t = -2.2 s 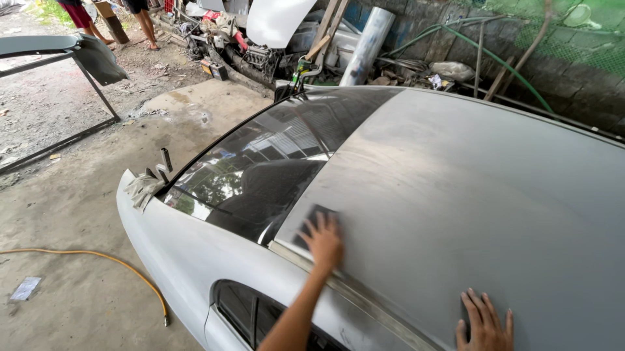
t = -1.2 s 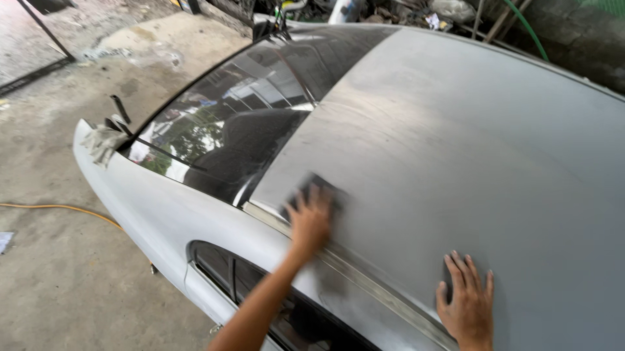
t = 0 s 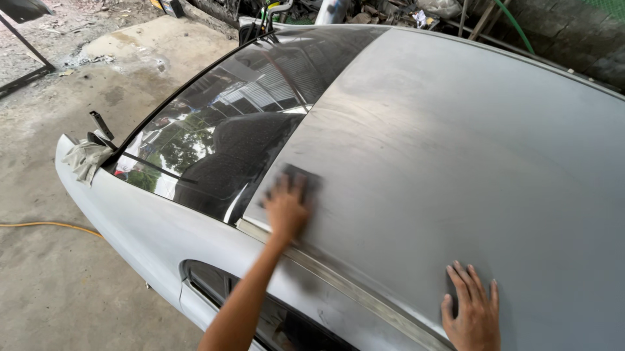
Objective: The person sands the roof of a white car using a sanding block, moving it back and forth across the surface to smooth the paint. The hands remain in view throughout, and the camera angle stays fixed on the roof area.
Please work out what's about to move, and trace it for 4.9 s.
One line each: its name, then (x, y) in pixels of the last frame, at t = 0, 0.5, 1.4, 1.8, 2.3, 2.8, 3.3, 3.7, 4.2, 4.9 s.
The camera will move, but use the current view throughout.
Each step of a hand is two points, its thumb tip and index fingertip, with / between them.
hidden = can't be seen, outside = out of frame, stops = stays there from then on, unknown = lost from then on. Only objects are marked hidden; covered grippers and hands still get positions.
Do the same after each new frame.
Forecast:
dark gray sandpaper sheet: (294, 188) (302, 186) (350, 208) (364, 218) (347, 195) (326, 163) (303, 143) (348, 158) (325, 133) (354, 188)
left hand: (325, 205)/(314, 182) (326, 202)/(312, 176) (350, 207)/(341, 183) (367, 220)/(361, 192) (353, 198)/(348, 174) (349, 175)/(339, 155) (335, 157)/(324, 139) (359, 176)/(356, 153) (347, 141)/(338, 122) (368, 194)/(361, 171)
right hand: (449, 297)/(452, 267) (451, 296)/(454, 268) (457, 290)/(458, 262) (458, 289)/(460, 260) (421, 245)/(424, 216) stops

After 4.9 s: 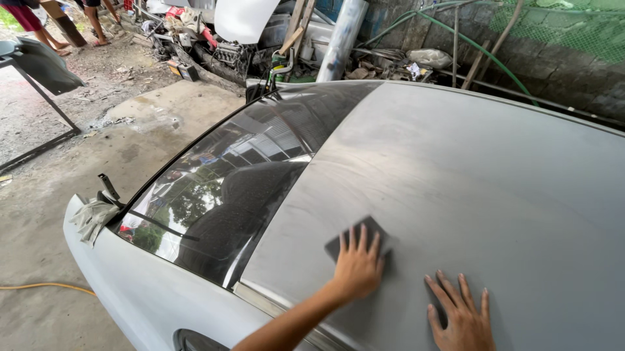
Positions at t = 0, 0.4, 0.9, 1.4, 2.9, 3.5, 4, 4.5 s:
dark gray sandpaper sheet: (357, 242) (330, 232) (325, 271) (276, 263) (332, 240) (351, 234) (350, 213) (389, 281)
left hand: (372, 248)/(363, 224) (346, 241)/(335, 215) (337, 271)/(326, 241) (308, 273)/(295, 247) (346, 247)/(333, 222) (366, 252)/(359, 224) (377, 235)/(370, 210) (398, 301)/(394, 267)
right hand: (432, 310)/(430, 277) (430, 307)/(428, 274) (425, 299)/(425, 270) (418, 293)/(421, 265) (430, 306)/(431, 274) (438, 309)/(437, 278) (442, 309)/(441, 278) (437, 312)/(433, 276)

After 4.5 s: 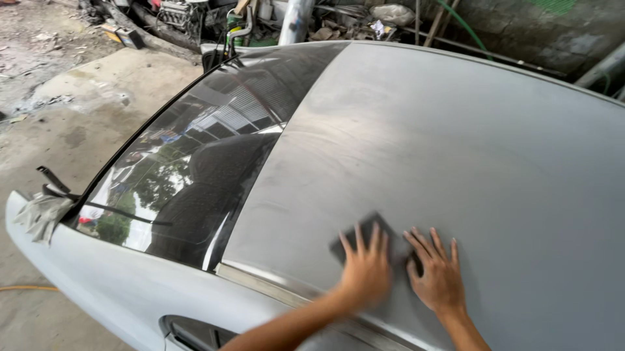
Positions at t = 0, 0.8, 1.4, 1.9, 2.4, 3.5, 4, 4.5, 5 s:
dark gray sandpaper sheet: (367, 242) (276, 137) (297, 169) (296, 176) (317, 195) (322, 164) (342, 176) (341, 201) (316, 238)
left hand: (376, 260)/(370, 229) (305, 148)/(293, 139) (319, 171)/(308, 160) (322, 180)/(310, 159) (323, 188)/(315, 169) (341, 164)/(333, 149) (355, 175)/(347, 156) (352, 201)/(345, 184) (333, 248)/(327, 230)
right hand: (411, 265)/(407, 233) (406, 254)/(409, 227) (406, 257)/(409, 229) (406, 256)/(409, 227) (408, 258)/(410, 231) (409, 264)/(412, 236) (408, 264)/(409, 235) (402, 255)/(405, 228) (395, 246)/(399, 224)

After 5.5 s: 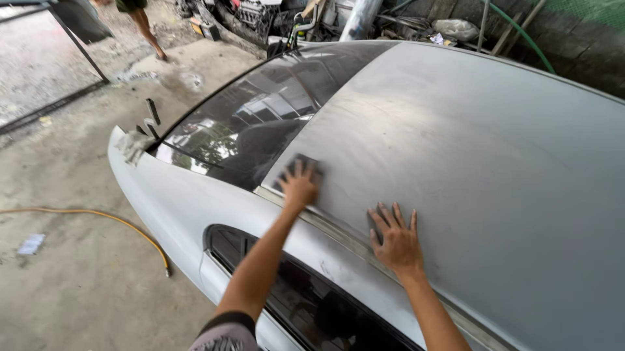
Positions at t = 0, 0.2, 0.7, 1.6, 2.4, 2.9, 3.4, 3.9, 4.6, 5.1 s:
dark gray sandpaper sheet: (299, 175) (319, 194) (314, 194) (292, 173) (309, 157) (326, 160) (353, 165) (354, 153) (346, 132) (374, 145)
left hand: (328, 186)/(323, 167) (330, 193)/(324, 174) (334, 196)/(326, 179) (327, 181)/(317, 165) (340, 164)/(330, 150) (347, 165)/(339, 150) (363, 158)/(356, 143) (364, 145)/(358, 130) (367, 134)/(359, 123) (384, 135)/(378, 123)
right hand: (373, 233)/(371, 210) (378, 233)/(376, 210) (381, 240)/(378, 216) (381, 242)/(377, 218) (382, 244)/(378, 220) (381, 244)/(378, 220) (380, 247)/(377, 222) (380, 247)/(377, 222) (381, 258)/(378, 230) (385, 265)/(380, 238)

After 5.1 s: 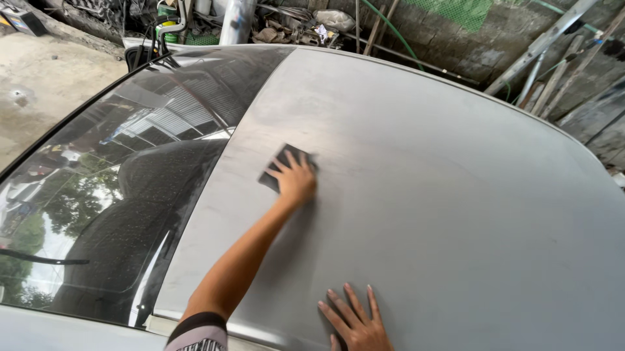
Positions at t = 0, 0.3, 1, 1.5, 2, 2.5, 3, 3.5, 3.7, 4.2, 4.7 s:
dark gray sandpaper sheet: (287, 171) (264, 151) (274, 172) (247, 222) (260, 265) (376, 314) (335, 300) (365, 250) (406, 240) (387, 218) (368, 203)
left hand: (297, 157)/(287, 143) (293, 149)/(281, 137) (292, 175)/(284, 156) (269, 229)/(261, 206) (285, 271)/(281, 249) (384, 333)/(384, 290) (284, 307)/(292, 272) (261, 279)/(260, 257) (257, 282)/(255, 262) (240, 294)/(233, 266) (236, 302)/(226, 271)
right hand: (336, 333)/(324, 303) (338, 334)/(326, 304) (335, 334)/(323, 300) (329, 323)/(320, 294) (358, 322)/(359, 298) outside/(399, 325) (334, 320)/(323, 290) (351, 263)/(364, 241) (369, 239)/(385, 223) (358, 220)/(372, 207) (345, 213)/(353, 201)

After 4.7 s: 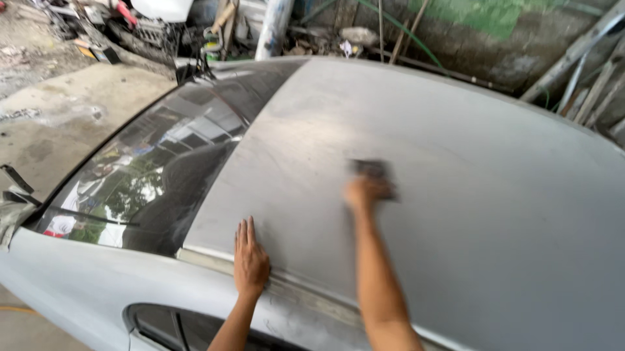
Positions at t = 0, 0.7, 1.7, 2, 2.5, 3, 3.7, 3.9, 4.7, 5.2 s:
dark gray sandpaper sheet: (372, 180) (272, 208) (249, 207) (358, 154) (389, 157) (446, 180) (319, 272) (435, 219) (560, 280) (550, 290)
left hand: (254, 244)/(247, 220) (244, 254)/(243, 237) (243, 263)/(243, 245) (242, 266)/(244, 253) (238, 269)/(241, 259) (240, 263)/(241, 250) (270, 248)/(265, 231) (295, 251)/(289, 230) (290, 262)/(291, 240) (280, 271)/(282, 247)
right hand: (351, 188)/(359, 180) (280, 209)/(282, 192) (251, 214)/(250, 196) (295, 159)/(302, 149) (359, 148)/(371, 142) (405, 167)/(414, 158) (319, 295)/(309, 265) (415, 233)/(420, 215) (536, 263)/(549, 253) (522, 281)/(541, 270)

